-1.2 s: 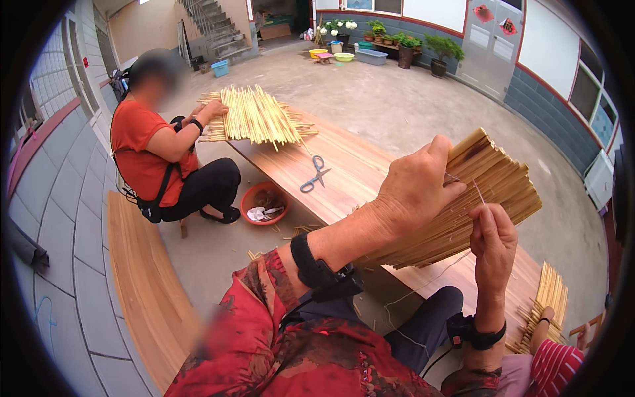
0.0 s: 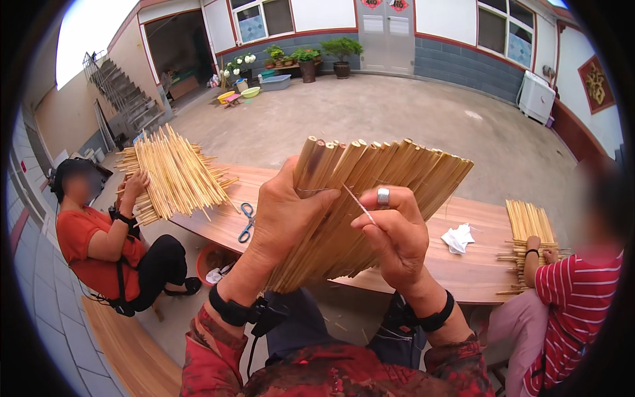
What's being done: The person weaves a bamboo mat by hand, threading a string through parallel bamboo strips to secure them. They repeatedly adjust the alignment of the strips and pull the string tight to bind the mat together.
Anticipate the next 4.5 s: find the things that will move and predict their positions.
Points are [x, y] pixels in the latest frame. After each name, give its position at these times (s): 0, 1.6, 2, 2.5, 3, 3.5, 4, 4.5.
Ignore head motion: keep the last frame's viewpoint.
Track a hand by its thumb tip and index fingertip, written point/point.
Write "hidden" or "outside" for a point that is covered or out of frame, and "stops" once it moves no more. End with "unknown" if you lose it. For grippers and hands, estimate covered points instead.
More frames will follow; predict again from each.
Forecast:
bamboo stick mat: [357, 203] [337, 190] [332, 193] [331, 182] [326, 186] [324, 183] [322, 175] [322, 173]
metal sewing needle: [358, 202] [475, 308] [474, 305] [434, 329] [379, 352] [370, 323] [294, 192] [285, 191]
thin white string: [382, 332] [392, 242] [383, 238] [343, 238] [342, 233] [341, 231] [429, 271] [425, 267]
left hand: [333, 192]/[316, 159] [297, 169]/[287, 153] [290, 164]/[281, 151] [292, 177]/[279, 155] [291, 183]/[280, 168] [287, 186]/[276, 169] [279, 196]/[279, 187] [280, 197]/[279, 186]
right hand: [361, 220]/[357, 218] [486, 321]/[480, 324] [476, 310]/[477, 306] [421, 351]/[424, 348] [387, 361]/[388, 357] [370, 333]/[368, 334] [310, 207]/[307, 195] [302, 205]/[295, 190]

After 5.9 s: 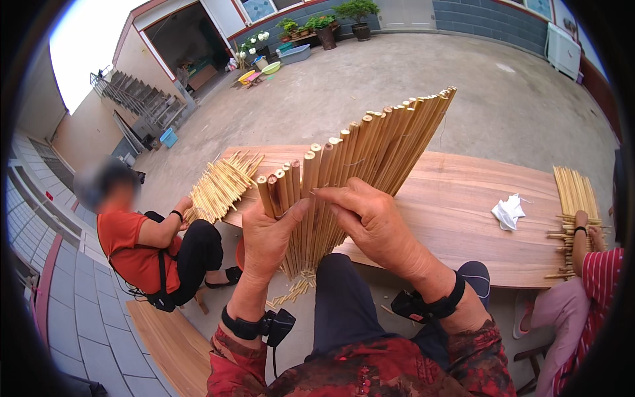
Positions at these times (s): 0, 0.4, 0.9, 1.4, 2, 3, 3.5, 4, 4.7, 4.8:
bamboo stick mat: [349, 164] [350, 164] [358, 183] [397, 221] [396, 233] [389, 231] [384, 234] stops
metal sewing needle: [312, 193] [312, 192] [331, 207] hidden hidden hidden hidden hidden hidden hidden
thin white string: [476, 280] [477, 280] [477, 279] [478, 287] [483, 297] [481, 299] [474, 298] [467, 289] stops
left hand: [305, 203]/[303, 188] [305, 204]/[303, 190] [324, 219]/[318, 201] [385, 271]/[384, 253] [391, 282]/[388, 273] [382, 282]/[379, 275] [380, 287]/[375, 281] [380, 289]/[376, 285] stops
right hand: [335, 209]/[321, 192] [336, 209]/[320, 192] [354, 222]/[341, 206] [419, 281]/[414, 270] [430, 297]/[421, 284] [421, 300]/[416, 295] [419, 297]/[411, 292] [416, 299]/[409, 286] [418, 303]/[420, 276] [418, 307]/[419, 277]

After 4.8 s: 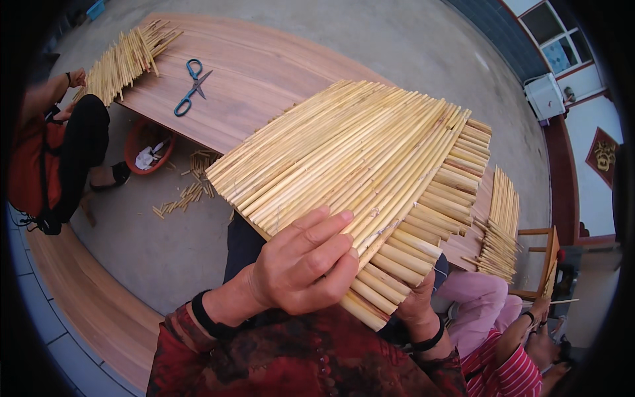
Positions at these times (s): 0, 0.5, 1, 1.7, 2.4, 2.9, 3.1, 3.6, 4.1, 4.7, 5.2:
bamboo stick mat: [359, 173] [359, 169] [379, 163] [366, 57] [333, 35] [331, 33] [324, 30] [328, 35] [331, 34] [331, 38] [377, 117]
metal sewing needle: hidden hidden hidden [341, 98] [271, 57] [269, 57] [265, 54] [270, 58] [271, 59] [278, 70] hidden
thin white string: [440, 271] [442, 273] [444, 279] [478, 282] hidden hidden hidden hidden hidden hidden hidden
left hand: [348, 261]/[348, 256] [353, 252]/[356, 244] [363, 231]/[376, 224] [280, 91]/[258, 59] [235, 72]/[210, 34] [235, 74]/[208, 36] [231, 74]/[203, 34] [233, 77]/[205, 35] [239, 74]/[209, 29] [247, 89]/[217, 48] [324, 195]/[322, 176]
right hand: [368, 274]/[376, 238] [375, 267]/[377, 236] [381, 254]/[374, 236] [369, 155]/[367, 129] [298, 98]/[289, 64] [296, 97]/[288, 68] [296, 97]/[287, 67] [298, 97]/[286, 68] [300, 98]/[292, 71] [307, 104]/[296, 76] [366, 221]/[359, 199]

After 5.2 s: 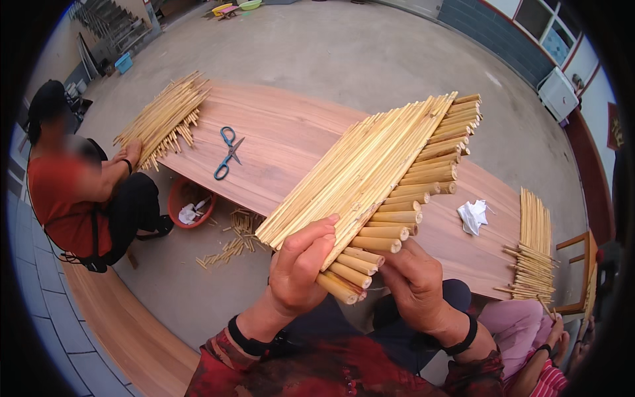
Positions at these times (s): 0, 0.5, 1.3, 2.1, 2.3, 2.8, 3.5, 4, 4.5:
bamboo stick mat: [375, 184] [363, 215] [357, 217] [345, 220] [342, 220] [341, 209] [342, 225] [333, 227] [342, 227]
left hand: [340, 250]/[333, 237] [337, 277]/[332, 270] [330, 284]/[319, 281] [319, 284]/[309, 286] [317, 284]/[305, 284] [320, 278]/[310, 275] [276, 302]/[266, 270] [302, 293]/[309, 282] [294, 304]/[289, 289]
right hand: [379, 268]/[370, 251] [373, 293]/[364, 269] [370, 297]/[361, 274] [373, 303]/[366, 270] [370, 301]/[362, 267] [371, 292]/[360, 262] [360, 300]/[350, 277] [355, 304]/[343, 285] [356, 300]/[345, 283]

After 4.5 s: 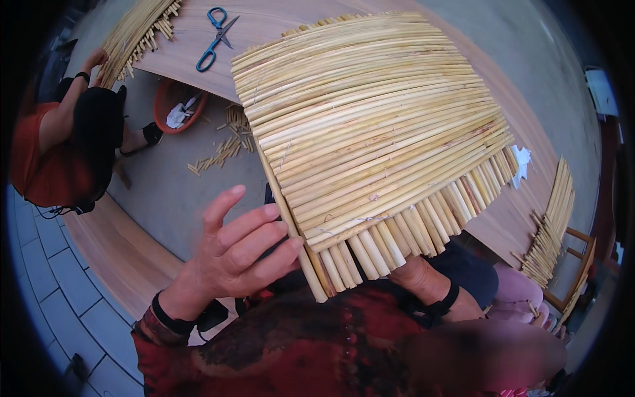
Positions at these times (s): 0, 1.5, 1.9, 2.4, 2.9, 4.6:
bamboo stick mat: [369, 134] [429, 95] [565, 81] [506, 12] [551, 82] outside
metal sewing needle: hidden hidden hidden hidden [432, 148] [385, 31]
thin white string: hidden hidden hidden hidden [435, 236] [342, 77]
left hand: [298, 258]/[291, 244] [382, 198]/[402, 177] [431, 94]/[491, 72] [348, 49]/[326, 23] [404, 125]/[438, 126] [272, 96]/[257, 16]
right hand: [377, 236]/[364, 208] [392, 194]/[394, 156] [460, 126]/[469, 117] [394, 81]/[411, 91] [435, 185]/[447, 189] [400, 49]/[412, 42]

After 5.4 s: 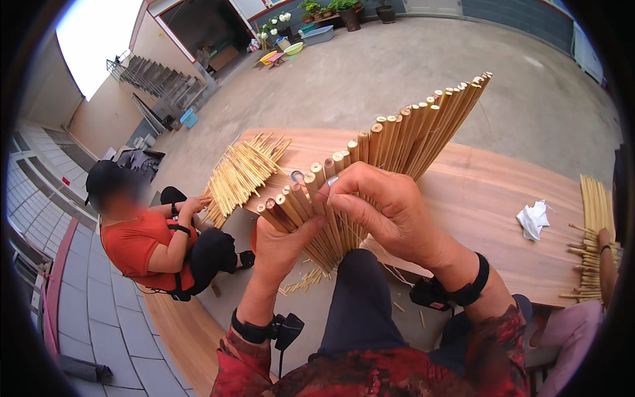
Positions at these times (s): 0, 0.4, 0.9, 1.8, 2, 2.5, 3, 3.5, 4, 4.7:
bamboo stick mat: [375, 157] [368, 166] [363, 161] [371, 169] [414, 184] [420, 243] [423, 242] [429, 242] [424, 246] [419, 246]
metal sewing needle: [322, 196] [330, 203] [319, 202] [329, 209] hidden hidden hidden hidden hidden hidden
thin white string: [395, 275] [333, 212] hidden hidden hidden hidden hidden hidden hidden hidden
left hand: [321, 223]/[313, 196] [316, 215]/[304, 189] [312, 210]/[303, 188] [326, 220]/[317, 197] [362, 248]/[354, 223] [400, 297]/[401, 279] [397, 298]/[397, 291] [401, 298]/[397, 291] [398, 297]/[395, 293] [392, 298]/[391, 293]
right hand: [333, 206]/[334, 200] [345, 211]/[343, 201] [341, 216]/[330, 201] [355, 223]/[345, 212] [389, 254]/[379, 244] [431, 316]/[423, 301] [423, 316]/[419, 296] [421, 312]/[415, 292] [417, 311]/[415, 292] [416, 310]/[420, 284]

